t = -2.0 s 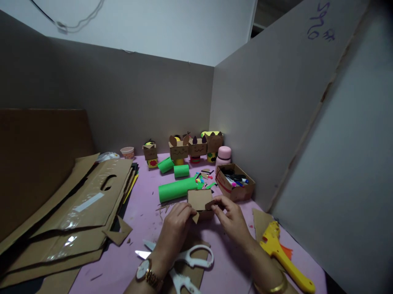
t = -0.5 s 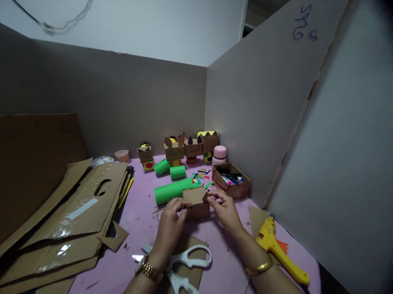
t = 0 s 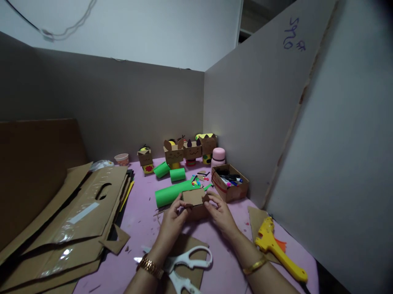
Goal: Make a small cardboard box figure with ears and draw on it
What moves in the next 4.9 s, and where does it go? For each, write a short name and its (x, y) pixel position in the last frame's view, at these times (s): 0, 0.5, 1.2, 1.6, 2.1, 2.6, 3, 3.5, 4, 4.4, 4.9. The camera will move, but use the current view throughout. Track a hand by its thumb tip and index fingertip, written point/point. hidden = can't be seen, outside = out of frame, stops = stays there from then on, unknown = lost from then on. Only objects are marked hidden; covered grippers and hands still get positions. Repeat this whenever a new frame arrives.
small cardboard box: (195, 203) (195, 204) (183, 284) outside outside outside outside outside outside outside outside
leaf-shaped cardboard ear: (184, 205) (186, 205) (165, 261) (115, 279) (129, 284) (127, 286) (119, 287) (131, 290) (129, 292) stops
leaf-shaped cardboard ear: (206, 198) (206, 201) (202, 240) (160, 256) (159, 273) (159, 266) (158, 261) (168, 271) (167, 274) (166, 274) (165, 281)
left hand: (189, 207)/(191, 209) (189, 207)/(189, 208) (181, 278)/(173, 235) outside/(139, 263) outside/(140, 271) outside/(141, 273) outside/(136, 274) outside/(143, 278) outside/(143, 280) outside/(144, 280) unknown
right hand: (204, 201)/(202, 195) (199, 206)/(202, 187) (194, 269)/(194, 232) (176, 260)/(173, 236) (156, 269)/(162, 275) unknown

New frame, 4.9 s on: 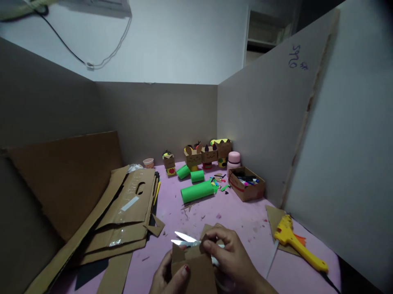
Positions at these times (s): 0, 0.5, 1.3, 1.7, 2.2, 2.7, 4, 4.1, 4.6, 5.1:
leaf-shaped cardboard ear: (177, 252) (177, 253) (179, 254) (180, 254) (178, 254) (173, 253) (172, 260) stops
right hand: (201, 243)/(201, 250) (204, 238)/(204, 242) unknown

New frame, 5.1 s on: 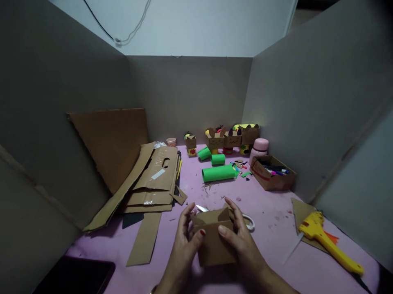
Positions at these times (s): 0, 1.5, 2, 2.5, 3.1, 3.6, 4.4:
small cardboard box: (215, 238) (216, 242) (211, 239) (209, 235) (235, 200) (221, 218) (219, 220)
leaf-shaped cardboard ear: (197, 221) (200, 220) (191, 216) (193, 216) (224, 182) (209, 201) (205, 206)
leaf-shaped cardboard ear: (223, 215) (227, 218) (218, 210) (221, 211) (250, 186) (231, 199) (228, 203)
left hand: (202, 226)/(194, 206) (213, 229)/(205, 221) (204, 222)/(198, 217) (201, 226)/(189, 206) (206, 224)/(193, 203) (210, 199)/(213, 199) (202, 202)/(207, 200)
right hand: (221, 225)/(226, 199) (228, 213)/(223, 224) (224, 218)/(219, 206) (220, 230)/(221, 203) (245, 198)/(250, 179) (231, 216)/(233, 187) (227, 219)/(233, 189)

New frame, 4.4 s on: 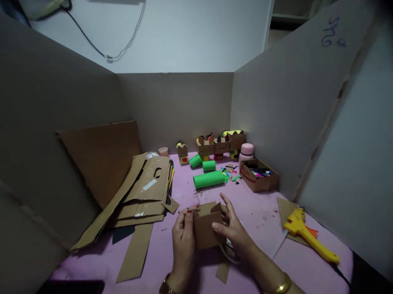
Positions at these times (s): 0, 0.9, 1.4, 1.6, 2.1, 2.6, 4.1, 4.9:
small cardboard box: (208, 226) (207, 228) (207, 229) (207, 230) (199, 218) (199, 219) (205, 229) (180, 211)
leaf-shaped cardboard ear: (194, 213) (193, 211) (192, 210) (190, 210) (206, 237) (211, 243) (189, 210) (161, 205)
leaf-shaped cardboard ear: (216, 208) (217, 205) (215, 203) (212, 203) (224, 209) (223, 209) (212, 203) (184, 190)
white scissors: (225, 243) (225, 243) (225, 243) (225, 243) (225, 243) (225, 243) (225, 243) (221, 230)
left hand: (190, 210)/(196, 207) (203, 218)/(199, 208) (202, 217)/(200, 212) (199, 216)/(201, 216) (205, 234)/(180, 210) (202, 233)/(180, 214) (199, 216)/(198, 212) (174, 205)/(170, 202)
right hand: (214, 224)/(222, 195) (215, 222)/(221, 195) (214, 221)/(218, 197) (222, 211)/(217, 199) (241, 214)/(234, 220) (233, 212)/(228, 226) (214, 204)/(211, 201) (219, 224)/(217, 205)

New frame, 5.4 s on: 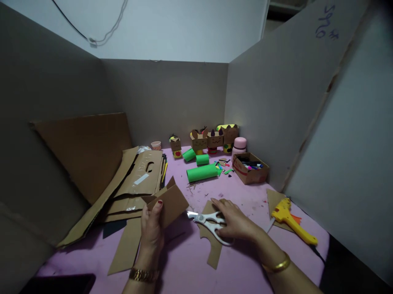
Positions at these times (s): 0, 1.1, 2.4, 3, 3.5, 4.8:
small cardboard box: (169, 205) (185, 203) (192, 196) stops
leaf-shaped cardboard ear: (149, 199) (176, 200) (183, 197) (182, 195) (183, 195) (174, 192)
leaf-shaped cardboard ear: (171, 182) (196, 191) (202, 192) stops
white scissors: (209, 222) (225, 190) stops
notched cardboard scrap: (214, 239) (225, 205) stops
left hand: (161, 199)/(158, 197) (184, 202)/(174, 187) (185, 197)/(188, 198) (185, 196)/(187, 199) (185, 196)/(187, 198) (174, 190)/(178, 191)
right hand: (218, 232)/(210, 200) (205, 213)/(203, 184) (197, 209)/(198, 178) (200, 191)/(198, 193) (200, 190)/(198, 191) (201, 189)/(199, 188)

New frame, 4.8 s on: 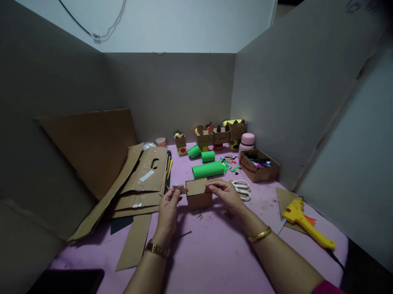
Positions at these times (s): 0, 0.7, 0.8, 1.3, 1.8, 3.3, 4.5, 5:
leaf-shaped cardboard ear: (181, 189) (209, 254) (209, 257) (203, 253) (206, 249) hidden hidden hidden
leaf-shaped cardboard ear: (208, 189) (230, 252) (230, 252) (230, 250) stops
yellow hot glue gun: (302, 220) (302, 220) (302, 220) (302, 220) (304, 213) (280, 276) (270, 276) (274, 281)
left hand: (181, 188)/(184, 188) (214, 250)/(211, 262) (214, 254)/(212, 264) (209, 251)/(205, 244) (198, 248)/(197, 246) (226, 238)/(230, 240) (228, 242)/(230, 241) (228, 242)/(230, 242)
right hand: (208, 187)/(206, 186) (222, 243)/(225, 253) (224, 245)/(227, 256) (224, 242)/(220, 234) (306, 225)/(311, 207) (288, 281)/(269, 287) (282, 290)/outside outside

